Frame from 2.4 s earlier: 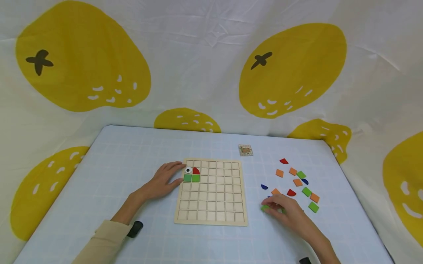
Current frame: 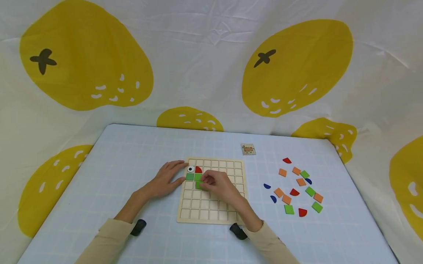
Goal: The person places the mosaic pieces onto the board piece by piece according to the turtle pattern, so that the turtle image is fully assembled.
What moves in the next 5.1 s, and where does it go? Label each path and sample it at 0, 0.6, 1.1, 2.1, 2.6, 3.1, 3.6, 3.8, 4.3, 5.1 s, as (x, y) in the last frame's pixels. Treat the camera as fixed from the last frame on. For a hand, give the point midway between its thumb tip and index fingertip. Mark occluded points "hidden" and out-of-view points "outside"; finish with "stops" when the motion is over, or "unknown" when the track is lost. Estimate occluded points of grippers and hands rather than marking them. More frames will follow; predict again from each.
red quarter-circle tile: (294, 192) (294, 192) (294, 192) (294, 192) (294, 192) (294, 192) (294, 192) (294, 192) (298, 192) (285, 183)
right hand: (199, 186) (197, 186) (201, 183) (236, 176) (260, 175) (281, 182) (291, 192) (292, 194) (293, 194) (282, 186)

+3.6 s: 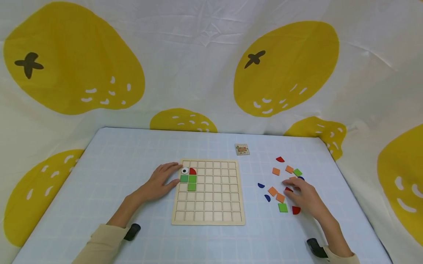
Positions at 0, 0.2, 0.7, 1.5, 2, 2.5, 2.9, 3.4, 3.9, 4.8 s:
red quarter-circle tile: (289, 190) (289, 190) (290, 191) (277, 182) (261, 178) (244, 176) (227, 176) (210, 181) (196, 187) (191, 195)
right hand: (284, 190) (286, 192) (286, 192) (275, 185) (259, 181) (242, 178) (226, 178) (208, 182) (193, 189) (189, 196)

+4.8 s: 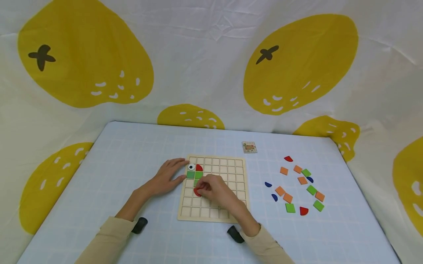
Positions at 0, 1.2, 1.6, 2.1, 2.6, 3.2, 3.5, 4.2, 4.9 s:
orange square tile: (280, 191) (280, 191) (280, 191) hidden hidden (281, 190) (276, 188) (254, 178) (233, 175)
right hand: (195, 192) (218, 185) (236, 182) (258, 181) (274, 187) (277, 189) (273, 186) (253, 177) (232, 174)

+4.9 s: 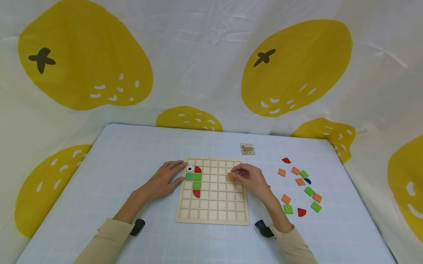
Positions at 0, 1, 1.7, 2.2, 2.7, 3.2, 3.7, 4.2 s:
orange square tile: (231, 176) (206, 181) (205, 186) stops
right hand: (230, 176) (205, 181) (204, 186) (216, 185) (232, 184) (252, 183) (271, 189) (279, 197)

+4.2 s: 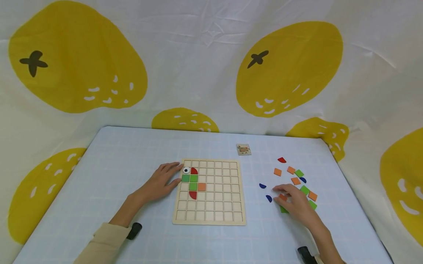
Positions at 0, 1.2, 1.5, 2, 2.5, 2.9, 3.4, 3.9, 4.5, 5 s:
orange square tile: (283, 198) (272, 188) (261, 184) (244, 183) (227, 184) (214, 188) (202, 193) stops
right hand: (274, 196) (267, 190) (258, 187) (243, 184) (225, 186) (213, 189) (202, 193) (200, 196) (201, 198) (211, 194)

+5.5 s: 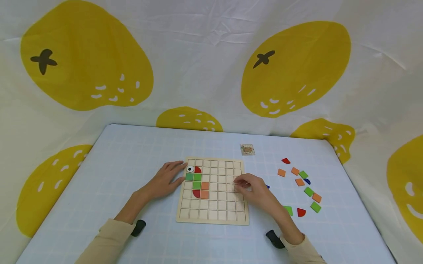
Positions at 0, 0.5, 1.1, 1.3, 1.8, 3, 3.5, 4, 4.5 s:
orange square tile: (281, 172) (281, 172) (282, 172) (282, 172) (282, 172) (266, 174) (250, 174) (232, 175) (219, 181)
right hand: (234, 187) (254, 179) (272, 171) (276, 169) (279, 173) (264, 174) (248, 175) (231, 177) (218, 181)

